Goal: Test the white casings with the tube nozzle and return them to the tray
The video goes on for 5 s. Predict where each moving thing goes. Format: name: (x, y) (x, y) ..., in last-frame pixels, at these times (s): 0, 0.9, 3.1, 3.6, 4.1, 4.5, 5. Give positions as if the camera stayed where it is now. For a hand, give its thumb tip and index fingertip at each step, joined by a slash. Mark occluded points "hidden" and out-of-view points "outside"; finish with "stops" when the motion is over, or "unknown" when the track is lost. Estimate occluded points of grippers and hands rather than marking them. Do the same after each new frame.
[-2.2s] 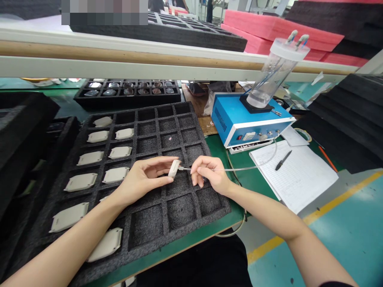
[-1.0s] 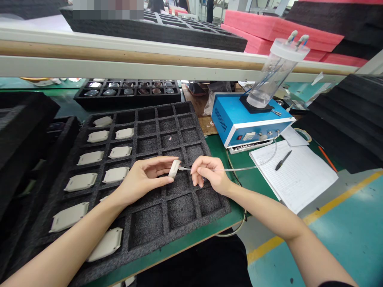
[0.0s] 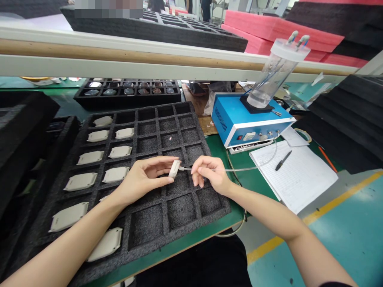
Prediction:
clear tube with nozzle: (242, 169) (242, 171) (230, 172) (240, 170) (242, 168) (244, 168) (251, 170)
white casing: (175, 169) (174, 170) (127, 121) stops
right hand: (196, 169)/(193, 174) (199, 167)/(195, 171) (194, 170)/(193, 176) (194, 168)/(192, 176) (191, 167)/(190, 176) (189, 170)/(188, 178) (190, 177)/(190, 182)

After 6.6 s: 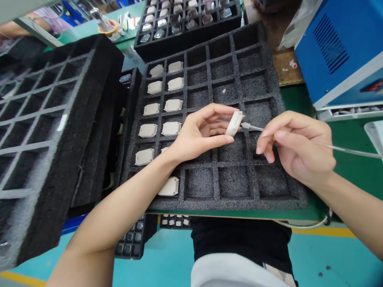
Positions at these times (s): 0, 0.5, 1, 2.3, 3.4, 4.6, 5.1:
clear tube with nozzle: (353, 151) (349, 151) outside outside outside stops

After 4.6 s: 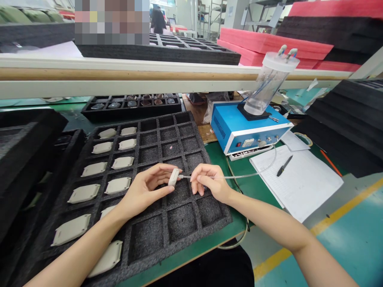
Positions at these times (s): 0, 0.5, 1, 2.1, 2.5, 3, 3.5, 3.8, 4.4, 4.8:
clear tube with nozzle: (241, 176) (241, 176) (240, 177) (250, 183) (224, 182) (222, 180) (236, 179) (244, 179) (250, 183) (230, 181)
white casing: (174, 178) (174, 178) (173, 179) (151, 237) (148, 243) stops
white casing: hidden hidden hidden hidden hidden hidden outside outside (167, 177) (173, 180)
left hand: (176, 188)/(178, 170) (177, 188)/(178, 171) (177, 188)/(178, 171) (150, 234)/(157, 228) unknown

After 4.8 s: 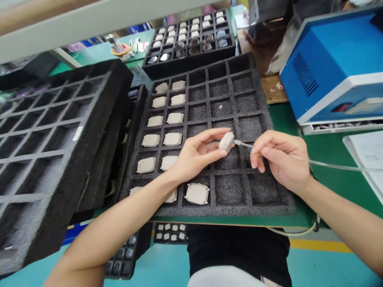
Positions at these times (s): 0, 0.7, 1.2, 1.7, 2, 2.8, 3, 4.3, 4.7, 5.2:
clear tube with nozzle: (338, 167) (322, 163) (318, 163) (319, 162) (353, 163) (362, 165) (362, 166) (364, 167) (365, 166) (367, 166)

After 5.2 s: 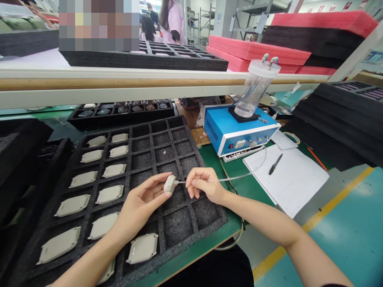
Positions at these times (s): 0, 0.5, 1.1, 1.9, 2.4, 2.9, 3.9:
clear tube with nozzle: (236, 177) (236, 177) (236, 177) (236, 178) (237, 177) (228, 184) (235, 185)
white casing: (170, 184) (170, 184) (170, 184) (170, 184) (170, 184) (163, 184) (123, 222)
right hand: (190, 184)/(188, 187) (190, 183)/(189, 187) (190, 183)/(188, 187) (190, 183)/(188, 187) (190, 184)/(189, 188) (200, 177)/(197, 179) (191, 182)/(190, 188)

